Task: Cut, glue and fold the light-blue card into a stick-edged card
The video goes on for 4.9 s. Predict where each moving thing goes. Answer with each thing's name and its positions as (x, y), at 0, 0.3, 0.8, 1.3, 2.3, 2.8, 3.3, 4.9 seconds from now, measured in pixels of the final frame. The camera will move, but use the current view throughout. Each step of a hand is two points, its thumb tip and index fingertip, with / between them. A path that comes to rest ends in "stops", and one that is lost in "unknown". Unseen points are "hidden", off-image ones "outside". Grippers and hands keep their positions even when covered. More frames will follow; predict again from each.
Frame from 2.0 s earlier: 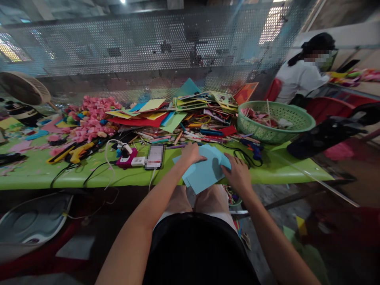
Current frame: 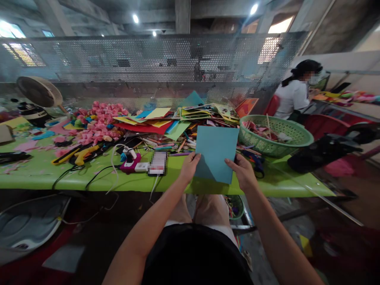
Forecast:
light-blue card: (216, 154) (218, 156) (227, 166) (212, 182) (212, 175) (206, 171) stops
light-blue card: hidden (231, 129) (166, 100) (185, 116) (213, 134) (172, 109) (168, 117) (168, 117)
left hand: (203, 152)/(203, 158) (202, 151)/(201, 157) (164, 111)/(160, 107) (173, 103)/(172, 100) (201, 179)/(201, 168) (201, 176)/(199, 166) (201, 177)/(198, 166) (196, 150)/(196, 160)
right hand: (225, 159)/(226, 156) (228, 159)/(230, 161) (236, 168)/(236, 168) (221, 174)/(216, 166) (224, 133)/(220, 132) (175, 103)/(176, 105) (205, 145)/(206, 146) (196, 143)/(196, 152)

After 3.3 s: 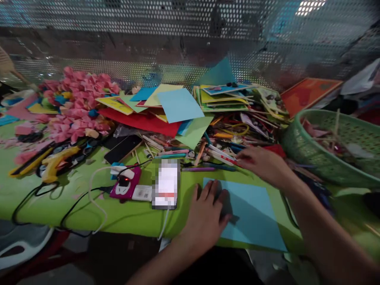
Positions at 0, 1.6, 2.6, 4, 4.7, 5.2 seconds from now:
thin wooden stick: hidden (247, 165) (309, 158) (229, 184) (225, 183) (233, 182)
thin wooden stick: hidden (249, 162) (313, 156) (239, 171) stops
left hand: (232, 216)/(225, 192) (232, 179)/(228, 190) (156, 281)/(158, 268) (221, 210)/(217, 194) (224, 211)/(217, 188) (222, 208)/(217, 185)
right hand: (237, 159)/(238, 160) (243, 178)/(233, 185) (324, 153)/(304, 147) (241, 185)/(234, 184) (238, 186)/(231, 184) (266, 172)/(263, 173)

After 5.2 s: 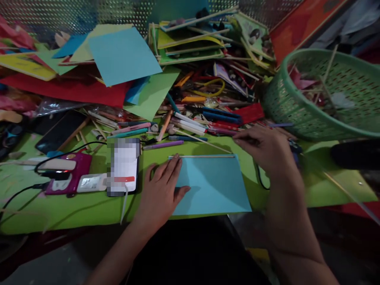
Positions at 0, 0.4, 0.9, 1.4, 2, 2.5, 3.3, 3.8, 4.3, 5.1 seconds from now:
thin wooden stick: (205, 142) (205, 142) (205, 142) (200, 146) (220, 145) (250, 185) (243, 188) (242, 189) (242, 193) (240, 190)
left hand: (188, 184)/(184, 161) (188, 183)/(183, 159) (187, 182)/(180, 159) (189, 185)/(180, 160) (189, 184)/(180, 160) (198, 188)/(192, 162) (236, 195)/(234, 170) (234, 193)/(235, 169) (232, 193)/(235, 169) (232, 192)/(232, 166)
right hand: (236, 139)/(233, 140) (226, 147)/(223, 145) (232, 188)/(225, 169) (222, 148)/(222, 147) (246, 167)/(247, 164) (266, 216)/(262, 208) (252, 217)/(248, 212) (250, 216)/(247, 211) (262, 210)/(247, 196) (257, 207)/(248, 192)

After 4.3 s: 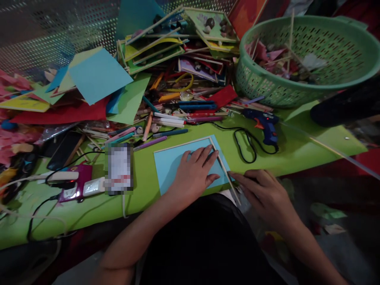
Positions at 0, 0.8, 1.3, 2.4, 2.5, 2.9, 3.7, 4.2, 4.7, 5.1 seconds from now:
purple pen: (150, 143) (150, 143) (150, 143) (150, 143) (150, 143) (150, 143) (152, 144) (152, 144) (221, 160) (226, 151)
left hand: (217, 173)/(217, 152) (217, 173)/(214, 150) (201, 160)/(192, 139) (197, 157)/(193, 139) (188, 153)/(187, 136) (145, 145)/(147, 144) (144, 147)/(148, 142) (145, 145)/(147, 143) (212, 165)/(208, 162) (217, 160)/(207, 168)
right hand: (245, 183)/(231, 173) (242, 182)/(231, 169) (243, 185)/(234, 170) (239, 180)/(231, 166) (241, 180)/(233, 165) (245, 182)/(237, 167) (241, 179)/(233, 166) (239, 176)/(231, 164) (220, 158)/(211, 147) (228, 140)/(223, 147)

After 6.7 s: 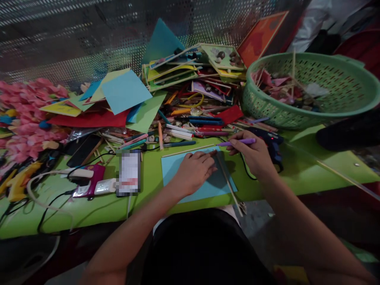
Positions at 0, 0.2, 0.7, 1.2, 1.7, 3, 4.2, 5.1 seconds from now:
purple pen: (237, 142) (235, 143) (232, 144) (232, 144) (231, 145) (234, 149) (249, 177) (270, 187)
left hand: (215, 169)/(211, 167) (216, 168)/(211, 166) (215, 167)/(211, 165) (215, 167)/(211, 166) (214, 166)/(211, 164) (214, 166)/(214, 158) (214, 165)/(215, 154) (214, 165)/(214, 159)
right hand: (229, 140)/(231, 142) (227, 141)/(229, 143) (226, 142)/(228, 144) (226, 142)/(227, 144) (226, 143)/(227, 146) (228, 147)/(230, 150) (243, 177)/(244, 180) (261, 182)/(260, 186)

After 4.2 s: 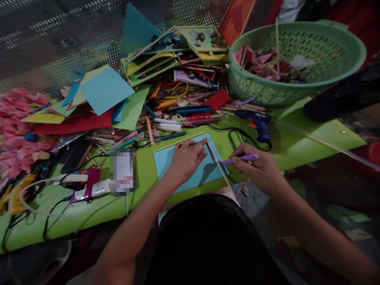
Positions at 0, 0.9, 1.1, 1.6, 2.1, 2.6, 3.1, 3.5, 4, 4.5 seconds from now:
light-blue card: (190, 163) (190, 163) (190, 163) (190, 163) (190, 163) (190, 163) (190, 163) (192, 167) (164, 151) (206, 163)
thin wooden stick: (221, 169) (221, 169) (221, 169) (221, 169) (221, 169) (221, 169) (221, 169) (229, 164) (229, 160) hidden
purple pen: (239, 159) (257, 165) (255, 153) (227, 148) (220, 148) (176, 121) (164, 124) (164, 124) hidden hidden
left hand: (205, 153)/(206, 142) (205, 152)/(206, 147) (204, 152)/(203, 150) (202, 152)/(204, 150) (202, 156)/(205, 157) (183, 150)/(180, 147) (182, 153)/(178, 148) (183, 154)/(178, 148) (147, 135)/(153, 137) (183, 153)/(183, 151)
right hand: (233, 159)/(234, 163) (248, 162)/(248, 166) (245, 150)/(244, 152) (220, 146)/(221, 147) (211, 147)/(213, 148) (168, 127)/(165, 124) (211, 149)/(219, 150) (224, 152)/(228, 156) (218, 139)/(220, 141) (194, 103)/(196, 105)

